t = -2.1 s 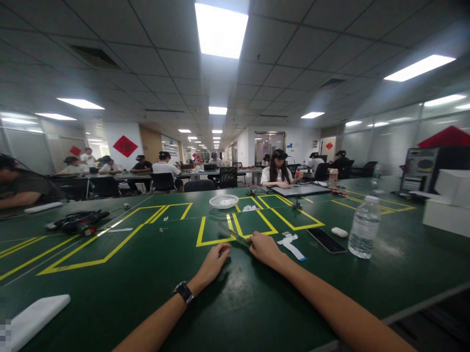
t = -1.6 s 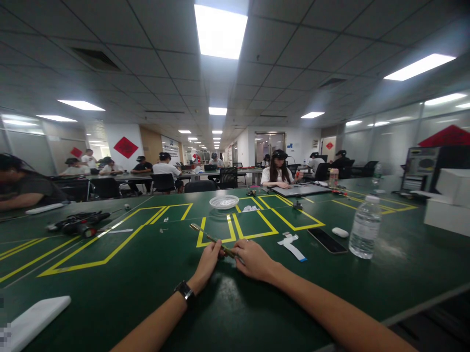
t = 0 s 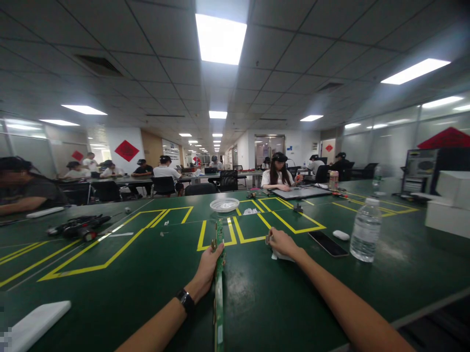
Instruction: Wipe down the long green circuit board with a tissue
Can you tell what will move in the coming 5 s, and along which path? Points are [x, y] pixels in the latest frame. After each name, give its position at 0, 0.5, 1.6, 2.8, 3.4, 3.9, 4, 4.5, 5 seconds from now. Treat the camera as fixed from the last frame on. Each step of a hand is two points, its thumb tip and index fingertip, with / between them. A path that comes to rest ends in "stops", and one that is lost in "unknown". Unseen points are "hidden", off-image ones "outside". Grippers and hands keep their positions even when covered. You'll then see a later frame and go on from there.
long green circuit board: [220, 269] [221, 267] [227, 268] stops
white ribbon cable with blue tip: [281, 257] [259, 269] [258, 268] [257, 270] [257, 271] [259, 272] [259, 273] [259, 273] [262, 275]
left hand: [224, 244]/[224, 249] [227, 246]/[229, 247] [232, 249]/[233, 250] [232, 249]/[233, 255] [233, 249]/[235, 255] [231, 249]/[233, 253] [231, 249]/[233, 253] [231, 249]/[232, 253] [234, 252]/[236, 249]
right hand: [270, 242]/[269, 238] [244, 251]/[243, 244] [240, 249]/[238, 252] [239, 251]/[242, 259] [239, 253]/[240, 258] [239, 253]/[241, 258] [238, 254]/[240, 259] [240, 253]/[241, 259] [240, 258]/[243, 263]

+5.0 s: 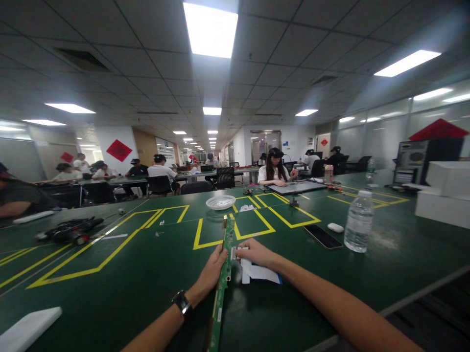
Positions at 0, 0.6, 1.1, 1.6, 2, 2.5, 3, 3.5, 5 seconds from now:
long green circuit board: [225, 266] [225, 266] [226, 267] [226, 266] [225, 266] [225, 266] [224, 269] [227, 266] [244, 240]
white ribbon cable with blue tip: [257, 271] [258, 267] [256, 264] [259, 268] [257, 268] [261, 269] [260, 270] [263, 267] [283, 246]
left hand: [230, 249]/[231, 246] [230, 250]/[234, 246] [228, 251]/[233, 246] [228, 250]/[234, 246] [228, 249]/[233, 245] [228, 250]/[233, 247] [229, 251]/[233, 247] [226, 247]/[230, 244] [218, 243]/[219, 241]
right hand: [236, 254]/[239, 260] [235, 255]/[239, 262] [235, 256]/[240, 264] [237, 255]/[239, 261] [236, 254]/[237, 261] [235, 256]/[238, 262] [235, 256]/[238, 263] [238, 250]/[241, 257] [270, 232]/[269, 228]

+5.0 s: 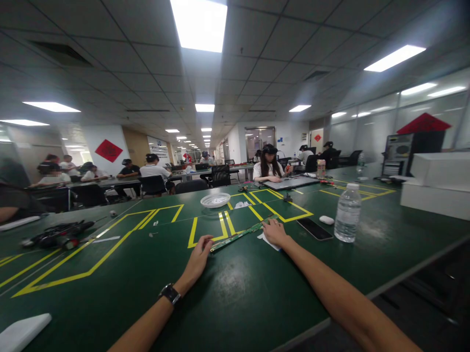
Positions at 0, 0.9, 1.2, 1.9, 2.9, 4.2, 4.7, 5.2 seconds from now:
long green circuit board: [239, 236] [247, 229] [243, 228] [247, 226] [247, 260] [224, 250] [224, 260] [220, 261]
white ribbon cable with blue tip: [269, 241] [269, 241] [269, 241] [269, 241] [269, 241] [269, 241] [284, 230] [263, 248]
left hand: [212, 240]/[213, 238] [214, 242]/[216, 239] [214, 242]/[216, 239] [215, 243]/[217, 240] [217, 245]/[219, 243] [215, 241]/[219, 250] [206, 239]/[205, 246] unknown
right hand: [264, 227]/[263, 223] [264, 229]/[257, 224] [265, 229]/[259, 219] [271, 224]/[266, 221] [239, 239]/[243, 231] [227, 257]/[226, 253] [258, 228]/[263, 224] [254, 234]/[252, 232]

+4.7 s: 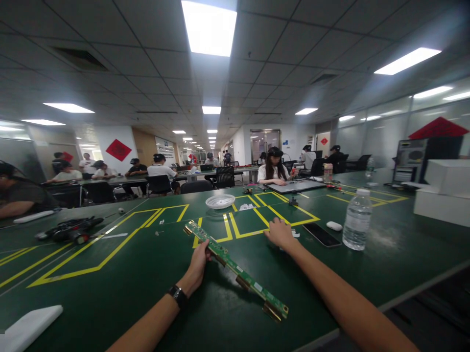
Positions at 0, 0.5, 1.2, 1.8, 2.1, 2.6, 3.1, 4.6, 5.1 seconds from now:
long green circuit board: [229, 262] [225, 263] [219, 266] [221, 267] [221, 267] [221, 268] [221, 269] [222, 272] [233, 258]
white ribbon cable with blue tip: [292, 235] [270, 252] [259, 258] [249, 265] [249, 266] [249, 266] [249, 266] [249, 270] [251, 271]
right hand: [264, 232]/[268, 227] [259, 238]/[256, 236] [248, 244]/[246, 239] [233, 251]/[234, 254] [232, 252]/[233, 255] stops

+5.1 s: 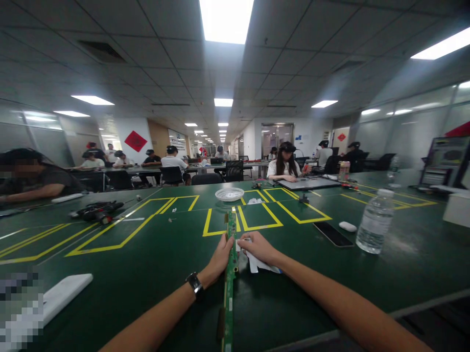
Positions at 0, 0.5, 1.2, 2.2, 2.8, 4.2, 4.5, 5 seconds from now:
long green circuit board: [242, 248] [250, 239] [247, 237] [247, 238] [230, 222] [245, 215] [243, 222] [241, 234]
white ribbon cable with blue tip: [258, 262] [282, 247] stops
right hand: [239, 242]/[240, 248] [277, 227]/[279, 225] [279, 230]/[277, 227] [280, 230]/[274, 229] [279, 230]/[274, 221] [272, 232]/[278, 227] stops

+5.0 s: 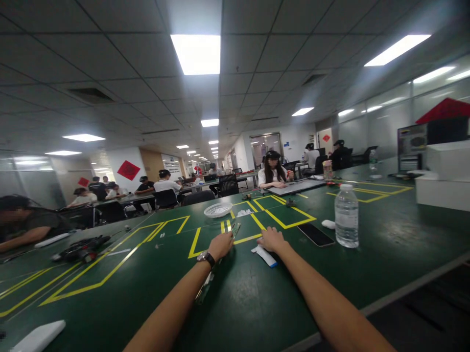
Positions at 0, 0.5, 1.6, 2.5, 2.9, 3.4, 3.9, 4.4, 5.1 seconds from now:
long green circuit board: [224, 248] hidden [207, 265] [209, 276] [210, 276] [210, 277] [210, 278] [210, 283] [208, 286]
white ribbon cable with blue tip: [264, 255] [266, 254] [256, 261] [239, 278] [240, 277] [240, 278] [242, 279] [240, 279] [239, 275]
right hand: [258, 240]/[262, 235] [258, 245]/[264, 236] [246, 248]/[244, 247] [218, 262]/[224, 266] [219, 263]/[225, 267] [218, 264]/[225, 268] [219, 266]/[225, 270] [216, 265]/[224, 271] [218, 260]/[225, 267]

